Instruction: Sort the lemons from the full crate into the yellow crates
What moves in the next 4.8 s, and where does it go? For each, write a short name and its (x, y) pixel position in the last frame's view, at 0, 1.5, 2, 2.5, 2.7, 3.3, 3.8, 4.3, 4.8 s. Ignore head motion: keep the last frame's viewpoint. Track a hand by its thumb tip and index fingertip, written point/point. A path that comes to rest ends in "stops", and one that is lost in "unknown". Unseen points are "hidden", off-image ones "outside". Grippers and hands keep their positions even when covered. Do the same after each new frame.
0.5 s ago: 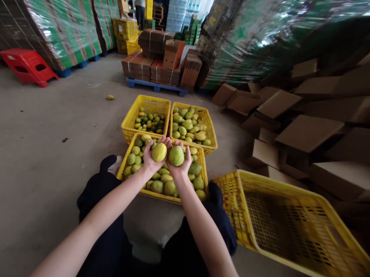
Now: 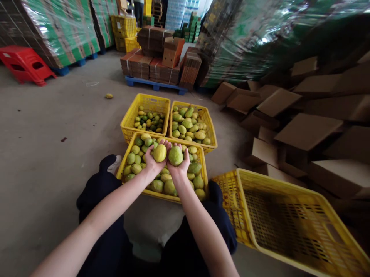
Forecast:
green lemon: (176, 155) (201, 170) (194, 163) hidden hidden hidden hidden hidden hidden
bumpy green lemon: hidden hidden hidden hidden hidden hidden (148, 173) (143, 155) (155, 151)
left hand: (155, 146)/(161, 139) (150, 147)/(158, 151) (147, 174)/(147, 168) unknown
right hand: (184, 148)/(180, 145) (203, 163)/(198, 158) (187, 163)/(191, 159) (194, 157)/(195, 157) (191, 170)/(192, 169) (177, 170)/(181, 161) (179, 157)/(180, 157) (180, 167)/(183, 165) (191, 167)/(184, 164)

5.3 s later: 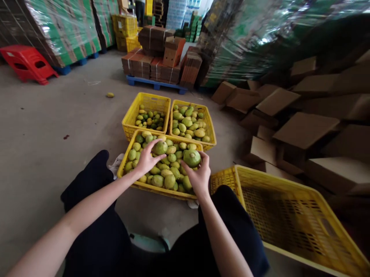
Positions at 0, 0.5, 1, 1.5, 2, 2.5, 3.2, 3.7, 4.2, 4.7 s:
bumpy green lemon: (160, 148) (170, 147) (160, 145) (159, 147) (166, 149) (166, 150) (166, 149) (166, 149) (165, 147) (161, 146)
large pale green lemon: (192, 158) (186, 150) (179, 152) (184, 155) (185, 155) (185, 156) (186, 156) (186, 156) stops
left hand: (168, 155)/(163, 140) (175, 154)/(173, 139) (157, 136)/(165, 136) (156, 138)/(162, 133) (164, 140)/(168, 136) (165, 140)/(169, 138) (165, 139)/(172, 130) (166, 139)/(171, 130) (164, 138)/(168, 129) (159, 137)/(164, 128)
right hand: (182, 161)/(195, 153) (179, 153)/(190, 143) (182, 147)/(177, 141) (193, 146)/(189, 143) (194, 144)/(191, 142) (193, 145)/(190, 143) (195, 145)/(191, 143) (195, 145)/(191, 143) (201, 146)/(196, 141) (199, 147)/(192, 140)

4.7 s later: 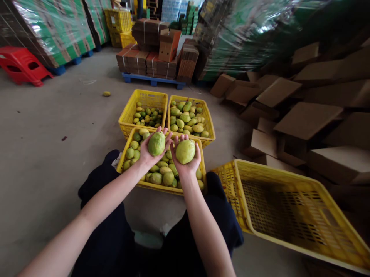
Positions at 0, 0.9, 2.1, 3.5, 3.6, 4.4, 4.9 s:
bumpy green lemon: (156, 143) (153, 144) (164, 152) (169, 144) (167, 147) (180, 153) (174, 154)
large pale green lemon: (185, 152) (182, 153) hidden (152, 145) (151, 143) (157, 149) (154, 149)
left hand: (154, 134)/(159, 125) (152, 136)/(157, 130) (158, 139)/(167, 133) (148, 128)/(153, 131) (147, 128)/(153, 129) (154, 141)/(159, 134) (152, 141)/(155, 134)
right hand: (195, 142)/(188, 136) (190, 143)/(185, 140) (175, 139)/(173, 136) (162, 153)/(171, 136) (165, 148)/(170, 139) (190, 143)/(184, 139) (182, 146)/(179, 143)

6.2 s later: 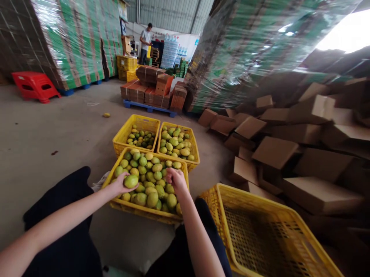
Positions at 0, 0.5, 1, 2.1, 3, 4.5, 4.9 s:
large pale green lemon: (131, 182) (167, 159) hidden hidden hidden hidden hidden
greenish-yellow lemon: hidden hidden hidden (161, 169) (164, 163) (149, 164) (154, 167)
yellow lemon with dark spots: hidden hidden hidden hidden (142, 174) (136, 158) (134, 163)
left hand: (131, 174)/(131, 173) (162, 144)/(164, 144) (136, 162)/(133, 163) (140, 160)/(142, 159) (143, 178)/(142, 169) (140, 162)/(142, 151) (133, 154)/(140, 153)
right hand: (164, 166)/(169, 176) (185, 176)/(188, 191) (187, 181)/(190, 197) (163, 161)/(158, 160) (168, 159)/(164, 156) (143, 171)/(153, 159) (158, 162)/(153, 160)

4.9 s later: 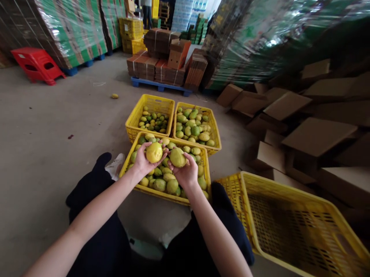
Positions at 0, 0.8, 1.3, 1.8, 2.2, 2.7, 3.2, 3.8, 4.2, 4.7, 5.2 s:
greenish-yellow lemon: (177, 158) (160, 151) (150, 147) (160, 155) (161, 157) (157, 153) (158, 152) (151, 151) (153, 153) (146, 149) (149, 149)
yellow lemon with dark spots: (154, 152) (163, 164) (173, 160) (172, 160) (172, 161) (173, 161) (177, 161) (173, 163) (172, 160) (172, 162) (170, 158)
left hand: (152, 142)/(160, 141) (164, 152)/(167, 151) (146, 137)/(152, 140) (158, 141)/(166, 152) (159, 143)/(168, 153) (151, 146)/(158, 145) (156, 144)/(162, 144) (147, 144)/(150, 143) (150, 145)/(154, 143) (140, 143)/(150, 143) (145, 145)/(153, 143)
right hand: (183, 152)/(176, 150) (170, 154)/(168, 148) (163, 162)/(173, 152) (165, 162)/(173, 151) (166, 162)/(171, 152) (175, 153)/(174, 154) (179, 151)/(178, 153) (180, 155)/(176, 156) (175, 156)/(170, 155) (173, 153)/(166, 154) (175, 151)/(169, 152)

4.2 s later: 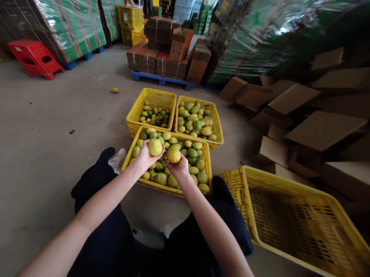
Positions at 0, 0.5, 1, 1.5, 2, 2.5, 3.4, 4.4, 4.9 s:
greenish-yellow lemon: (155, 147) (148, 143) (151, 144) (165, 141) (167, 143) (165, 140) (175, 207) hidden hidden
yellow lemon with dark spots: (173, 155) (174, 156) (172, 152) (184, 144) (185, 143) (183, 144) (207, 136) (168, 183) (207, 147)
left hand: (151, 139)/(156, 137) (142, 137)/(151, 137) (147, 139)/(154, 137) (172, 151)/(169, 135) (172, 152)/(169, 134) (163, 142)/(164, 133) (181, 203)/(174, 203) (147, 162)/(145, 156) (149, 162)/(149, 156)
right hand: (176, 150)/(172, 149) (175, 147)/(168, 148) (177, 145)/(171, 146) (177, 148)/(185, 137) (179, 150)/(189, 136) (186, 147)/(186, 139) (216, 137)/(205, 136) (173, 178)/(172, 179) (204, 146)/(206, 146)

